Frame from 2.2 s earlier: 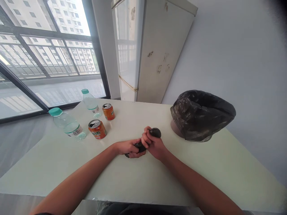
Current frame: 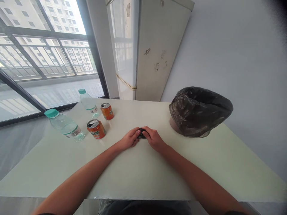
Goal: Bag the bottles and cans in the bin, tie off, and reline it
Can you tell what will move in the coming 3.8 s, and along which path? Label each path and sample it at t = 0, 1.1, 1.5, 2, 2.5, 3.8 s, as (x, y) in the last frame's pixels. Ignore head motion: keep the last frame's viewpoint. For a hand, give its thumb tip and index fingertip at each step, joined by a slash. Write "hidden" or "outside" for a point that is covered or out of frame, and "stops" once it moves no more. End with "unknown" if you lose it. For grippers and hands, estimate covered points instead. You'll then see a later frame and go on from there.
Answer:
empty black trash bag: (142, 133) (240, 154) (219, 152) (224, 150) (234, 156) (231, 170)
black bin liner bag: (200, 111) (200, 111) (200, 111) (200, 111) (200, 111) (156, 109)
dark plastic waste bin: (185, 119) (185, 119) (185, 119) (185, 119) (185, 119) (157, 114)
left hand: (141, 130)/(141, 136) (139, 130)/(138, 135) (140, 131)/(139, 135) (136, 139)/(128, 142) (137, 143)/(128, 144) (137, 149)/(128, 148)
right hand: (142, 133)/(140, 133) (239, 154)/(239, 155) (216, 154)/(217, 146) (220, 151)/(222, 147) (231, 147)/(236, 141) (157, 103)/(173, 111)

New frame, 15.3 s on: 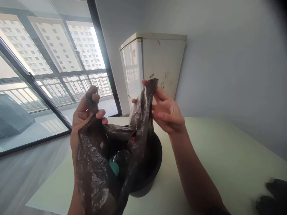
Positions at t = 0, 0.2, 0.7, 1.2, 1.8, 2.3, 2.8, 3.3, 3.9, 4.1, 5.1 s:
black bin liner bag: (114, 161) (114, 159) (125, 166) (130, 154) (127, 149) (129, 154) (131, 154) (132, 152) (130, 153) (130, 151) (131, 150)
left hand: (100, 111)/(89, 92) (105, 109)/(103, 97) (123, 118)/(127, 127) (135, 125)/(127, 142) (120, 116)/(125, 123) (131, 121)/(132, 128) (133, 124)/(132, 130) (135, 128)/(133, 124) (125, 120)/(129, 120) (131, 123)/(132, 130) (123, 115)/(123, 127)
right hand: (158, 114)/(148, 84) (148, 119)/(139, 88) (139, 113)/(137, 118) (129, 120)/(138, 119) (128, 117)/(130, 123) (121, 131)/(124, 119) (127, 117)/(132, 123) (133, 110)/(138, 113) (134, 126)/(131, 117) (136, 123)/(134, 117) (127, 125)/(132, 134)

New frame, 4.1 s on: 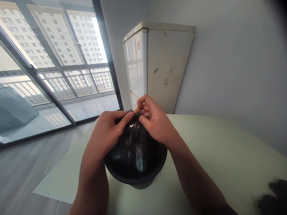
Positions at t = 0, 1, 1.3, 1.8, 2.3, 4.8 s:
black bin liner bag: (132, 146) (133, 145) (133, 145) (135, 143) (136, 147) (216, 171)
left hand: (136, 118)/(136, 124) (128, 109)/(127, 121) (123, 109)/(126, 110) (117, 115)/(120, 119) (132, 116)/(134, 114) (121, 117)/(121, 122)
right hand: (141, 118)/(139, 111) (131, 120)/(137, 129) (137, 116)/(138, 122) (156, 124)/(166, 132) (142, 110)/(144, 121) (281, 145)/(280, 147)

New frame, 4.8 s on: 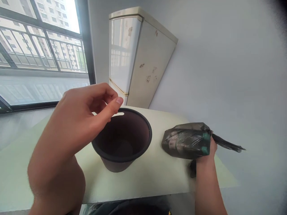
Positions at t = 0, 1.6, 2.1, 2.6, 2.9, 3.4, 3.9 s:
empty black trash bag: (193, 169) hidden (209, 174) (173, 117) (147, 95) (129, 94) (113, 87)
black bin liner bag: (188, 141) (201, 145) stops
left hand: (125, 99)/(120, 105) (134, 107)/(128, 112) (134, 108)/(130, 114) (152, 123)/(146, 92) (153, 114)/(140, 86) (150, 113)/(142, 88) (87, 70)/(86, 93)

